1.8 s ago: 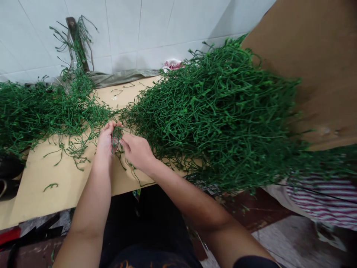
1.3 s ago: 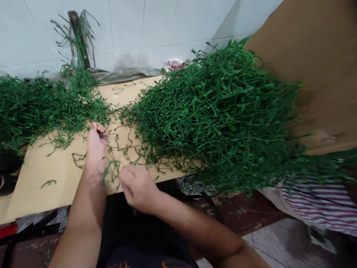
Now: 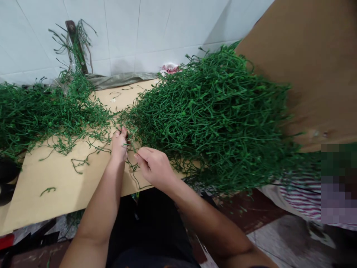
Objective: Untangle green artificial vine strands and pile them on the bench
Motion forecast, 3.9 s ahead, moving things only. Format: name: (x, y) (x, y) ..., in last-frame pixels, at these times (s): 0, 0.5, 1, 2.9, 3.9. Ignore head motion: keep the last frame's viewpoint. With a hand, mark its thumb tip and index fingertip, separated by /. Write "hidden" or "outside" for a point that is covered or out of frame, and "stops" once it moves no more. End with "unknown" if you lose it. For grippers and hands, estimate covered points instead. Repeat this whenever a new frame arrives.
tangled green artificial vine strand: (128, 144) (127, 141) (125, 138) (115, 142) (129, 134)
right hand: (136, 155)/(143, 165) (138, 137)/(140, 128) (135, 140)/(140, 141) (146, 173)/(152, 182) (137, 130)/(146, 140)

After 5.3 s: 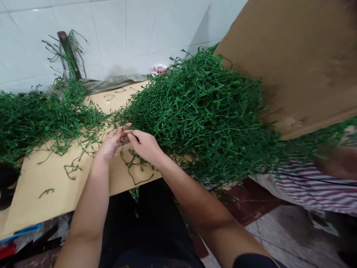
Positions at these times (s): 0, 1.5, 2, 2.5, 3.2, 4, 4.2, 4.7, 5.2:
tangled green artificial vine strand: (124, 136) (137, 156) (169, 164) (133, 166) hidden hidden hidden hidden hidden
tangled green artificial vine bunch: hidden hidden hidden (92, 121) (112, 114) (146, 123) (159, 134) (144, 145) (132, 144)
left hand: (123, 127)/(129, 130) (133, 136)/(132, 144) (175, 171)/(174, 172) (131, 170)/(136, 169) (86, 134)/(80, 132) (67, 139)/(62, 136) (119, 155)/(117, 148) (159, 164)/(154, 167) (123, 152)/(126, 147)
right hand: (129, 135)/(132, 143) (164, 166)/(176, 169) (166, 160)/(171, 167) (100, 119)/(102, 122) (194, 55)/(193, 70) (208, 117)/(202, 125) (195, 137)/(187, 141) (151, 155)/(159, 158) (139, 134)/(141, 140)

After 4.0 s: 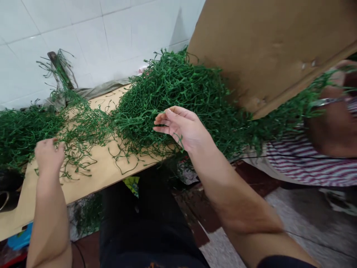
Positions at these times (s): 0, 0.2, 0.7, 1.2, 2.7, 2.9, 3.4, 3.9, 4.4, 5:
tangled green artificial vine bunch: (126, 121) (131, 127) (127, 140) (117, 140) (108, 128) (112, 130) (113, 142) (118, 137) (122, 143) (125, 134)
left hand: (63, 142)/(59, 141) (103, 149)/(104, 145) (140, 154)/(137, 158) (108, 148)/(113, 144) (98, 142)/(100, 144) (93, 142)/(95, 142) (106, 137)/(109, 140) (108, 128)/(113, 132) (115, 131)/(119, 138) (114, 123)/(118, 129)
right hand: (164, 109)/(166, 116) (155, 126)/(155, 130) (131, 147)/(142, 150) (124, 132)/(125, 136) (113, 115)/(118, 117) (125, 125)/(126, 125) (115, 152)/(115, 150) (118, 145)/(125, 154) (126, 147)/(131, 158) (129, 134)/(131, 145)

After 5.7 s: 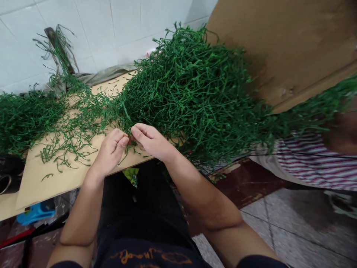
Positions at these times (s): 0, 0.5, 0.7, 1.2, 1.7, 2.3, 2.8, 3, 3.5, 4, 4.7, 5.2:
tangled green artificial vine bunch: (127, 130) (132, 133) (133, 132) (139, 126) (141, 127) (125, 119) (125, 121) (117, 116) (108, 116) (112, 106) (111, 107) (104, 101)
left hand: (130, 138)/(128, 146) (132, 143)/(134, 148) (137, 148)/(137, 156) (147, 154)/(147, 149) (145, 136)/(144, 129) (158, 169)/(166, 174) (133, 135)/(131, 123) (119, 123)/(118, 114) (109, 125)/(111, 134) (116, 140)/(121, 144) (113, 124)/(116, 133) (114, 116)/(105, 106)
right hand: (128, 129)/(134, 141) (132, 133)/(140, 141) (135, 122)/(152, 130) (158, 110)/(159, 123) (144, 120)/(147, 135) (218, 73)/(210, 90) (131, 116)/(137, 119) (120, 113)/(121, 118) (112, 108)/(119, 115) (117, 74)/(121, 86) (118, 87)/(116, 91) (115, 82)/(114, 88)

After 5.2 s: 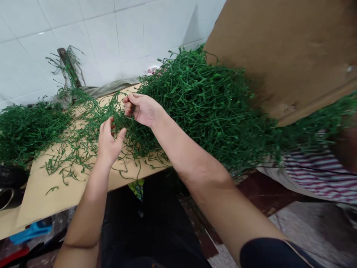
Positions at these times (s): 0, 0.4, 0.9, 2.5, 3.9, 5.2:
tangled green artificial vine bunch: (116, 113) (115, 112) (108, 120) (109, 118) (112, 121) (117, 115)
left hand: (125, 128)/(115, 117) (110, 116)/(118, 119) (111, 119)/(108, 123) (81, 127)/(86, 133) (118, 124)/(120, 131) (119, 118)/(116, 116)
right hand: (127, 96)/(127, 101) (123, 105)/(123, 110) (114, 128)/(121, 125) (131, 97)/(133, 108) (116, 115)/(122, 123) (118, 106)/(127, 118)

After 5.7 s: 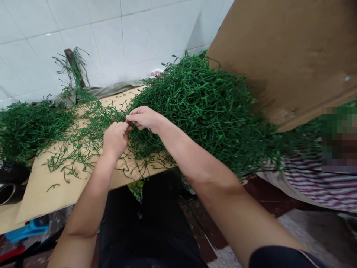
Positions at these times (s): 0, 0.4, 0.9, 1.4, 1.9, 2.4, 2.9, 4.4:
tangled green artificial vine bunch: (123, 121) (122, 120) (124, 121) (110, 125) (91, 138) (108, 122) (108, 123) (119, 120)
left hand: (128, 128)/(129, 135) (124, 130)/(125, 139) (118, 142)/(117, 138) (95, 141)/(102, 149) (39, 188)/(58, 189) unknown
right hand: (125, 117)/(129, 122) (124, 103)/(127, 110) (149, 56)/(149, 78) (120, 46)/(115, 72) (84, 81)/(82, 106) (125, 109)/(127, 113) (125, 128)/(123, 125) (130, 111)/(133, 115)

